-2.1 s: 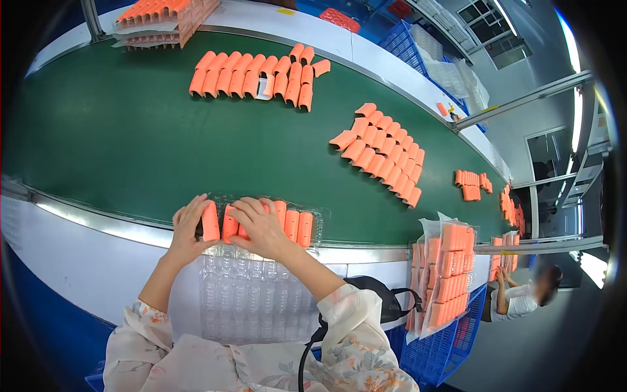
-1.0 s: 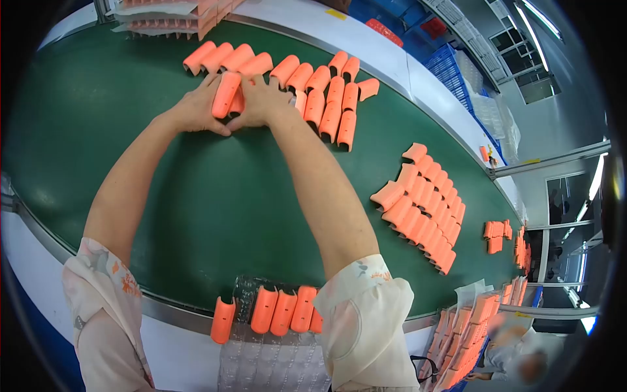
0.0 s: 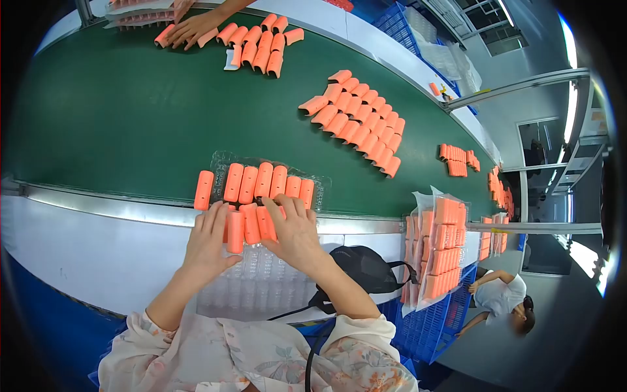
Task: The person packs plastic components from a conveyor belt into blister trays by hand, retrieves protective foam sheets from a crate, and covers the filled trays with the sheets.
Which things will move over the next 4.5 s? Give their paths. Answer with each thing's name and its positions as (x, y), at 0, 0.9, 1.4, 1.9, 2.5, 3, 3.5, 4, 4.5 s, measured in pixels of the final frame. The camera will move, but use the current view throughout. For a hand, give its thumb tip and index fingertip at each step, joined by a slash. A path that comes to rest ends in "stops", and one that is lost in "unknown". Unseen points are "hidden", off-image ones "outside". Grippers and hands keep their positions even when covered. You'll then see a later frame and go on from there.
orange plastic shell: (204, 190) (244, 174) (252, 176) (258, 185) (272, 211) stops
bunch of orange plastic shells: (249, 224) (271, 227) (275, 226) (288, 230) (311, 217) stops
bunch of orange plastic shells: (257, 57) (257, 57) (257, 57) (257, 57) (252, 54) (243, 64) (244, 68) (252, 82) (328, 166)
left hand: (239, 256)/(229, 206) (244, 186)/(231, 162) (243, 232)/(234, 202) (266, 216)/(261, 185) (235, 70)/(236, 46) (233, 69)/(220, 61) (246, 75)/(243, 44) (244, 99)/(253, 59) (322, 180)/(333, 139)
right hand: (265, 238)/(267, 202) (275, 233)/(277, 215) (295, 222)/(295, 212) (307, 229)/(308, 220) (263, 73)/(266, 46) (251, 87)/(248, 63) (244, 59)/(245, 49) (256, 104)/(258, 64) (343, 182)/(343, 142)

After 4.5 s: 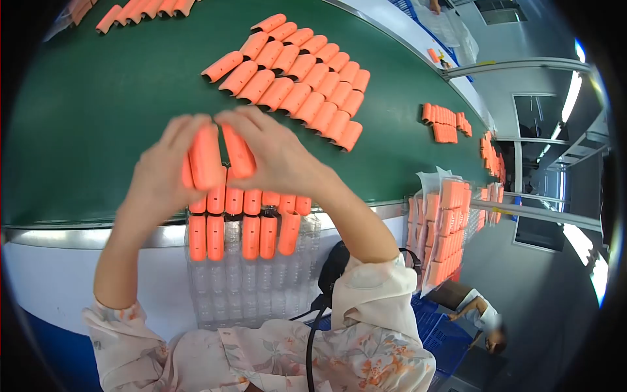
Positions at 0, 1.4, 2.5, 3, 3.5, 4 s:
bunch of orange plastic shells: (286, 95) (286, 95) (263, 188) (282, 280) (278, 281) (284, 285)
left hand: (202, 182)/(206, 118) (270, 187)/(282, 151) (251, 217)/(246, 160) (269, 311)/(269, 276) (251, 292)/(250, 279) (268, 281)/(264, 266)
right hand: (234, 180)/(223, 119) (325, 177)/(345, 146) (270, 218)/(273, 162) (295, 300)/(307, 273) (276, 284)/(281, 263) (290, 267)/(290, 256)

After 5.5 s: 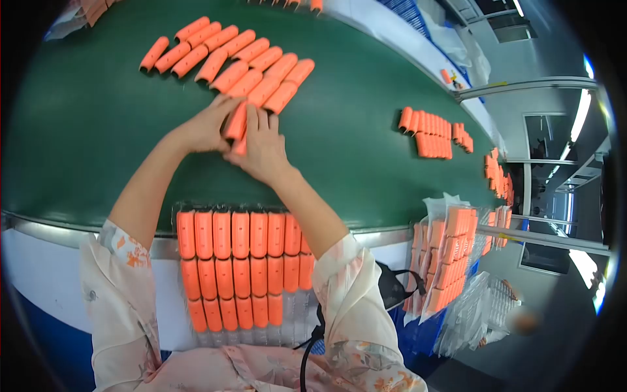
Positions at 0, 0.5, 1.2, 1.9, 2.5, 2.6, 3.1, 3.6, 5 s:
bunch of orange plastic shells: (238, 125) (225, 310) (233, 343) hidden hidden hidden (239, 346) stops
bunch of orange plastic shells: hidden hidden (194, 85) (190, 71) (182, 76) (180, 75) (200, 155) (285, 331) (295, 340)
left hand: (224, 146)/(240, 97) (233, 330)/(224, 274) (223, 361)/(225, 340) (159, 89)/(151, 49) (163, 104)/(168, 53) (163, 105)/(167, 58) (187, 177)/(190, 124) (259, 349)/(272, 328) (290, 348)/(282, 334)
right hand: (230, 157)/(250, 105) (229, 317)/(222, 280) (246, 349)/(245, 340) (208, 112)/(222, 64) (179, 107)/(204, 58) (180, 107)/(203, 59) (199, 192)/(212, 134) (289, 337)/(299, 306) (289, 328)/(295, 315)

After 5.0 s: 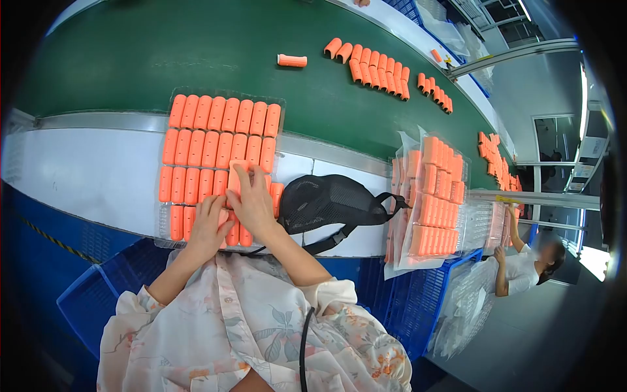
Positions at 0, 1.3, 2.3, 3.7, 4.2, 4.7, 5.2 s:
bunch of orange plastic shells: (235, 208) (219, 235) (231, 228) (241, 228) (239, 230) hidden hidden
left hand: (230, 223)/(224, 198) (159, 211)/(150, 200) (155, 214)/(147, 196) (234, 239)/(228, 209) (231, 240)/(222, 212) (118, 280)/(107, 283) (143, 306)/(135, 295)
right hand: (232, 191)/(237, 168) (211, 245)/(210, 217) (257, 227)/(253, 215) (249, 224)/(266, 208) (248, 224)/(264, 200) (241, 213)/(237, 188) (104, 294)/(93, 292)

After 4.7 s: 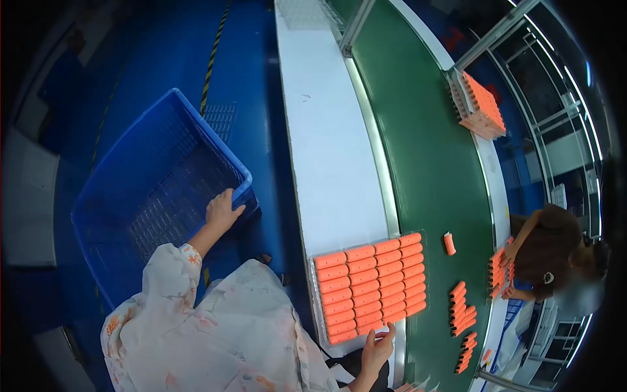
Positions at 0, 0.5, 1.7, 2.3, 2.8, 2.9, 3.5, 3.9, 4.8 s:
clear plastic blister tray: (167, 211) (167, 211) (167, 161) (372, 175) hidden hidden hidden hidden hidden
left hand: (241, 208)/(231, 192) (239, 258)/(243, 243) (180, 236)/(180, 230) (334, 296)/(347, 298) unknown
right hand: (372, 333)/(388, 325) (252, 223)/(249, 206) (346, 294)/(355, 279) (370, 317)/(391, 319) unknown

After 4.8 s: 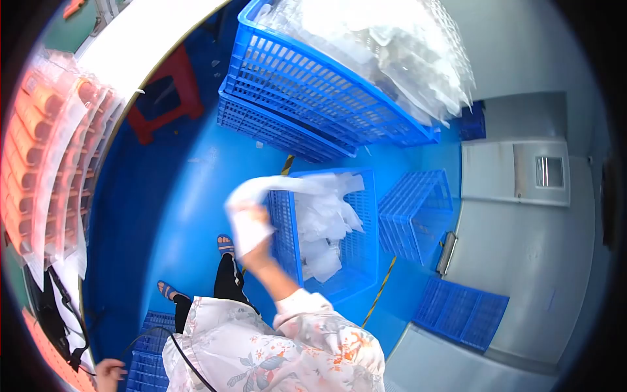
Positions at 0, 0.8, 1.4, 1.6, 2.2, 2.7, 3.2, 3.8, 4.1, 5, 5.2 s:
white foam sheet: (253, 204) (160, 285) (166, 288) (155, 289) (156, 295) (150, 371) hidden hidden hidden hidden hidden
white foam sheet: hidden (322, 208) (322, 208) (323, 208) (333, 218) (326, 223) hidden hidden hidden hidden hidden
left hand: (115, 365)/(117, 357) (126, 316)/(131, 315) (125, 311)/(131, 311) (126, 315)/(131, 316) (110, 330)/(121, 325) (121, 384)/(125, 382) unknown
right hand: (243, 220)/(241, 211) (300, 222)/(300, 214) (314, 224)/(313, 220) (314, 218)/(314, 217) (344, 236)/(350, 231) (351, 241)/(355, 233) unknown

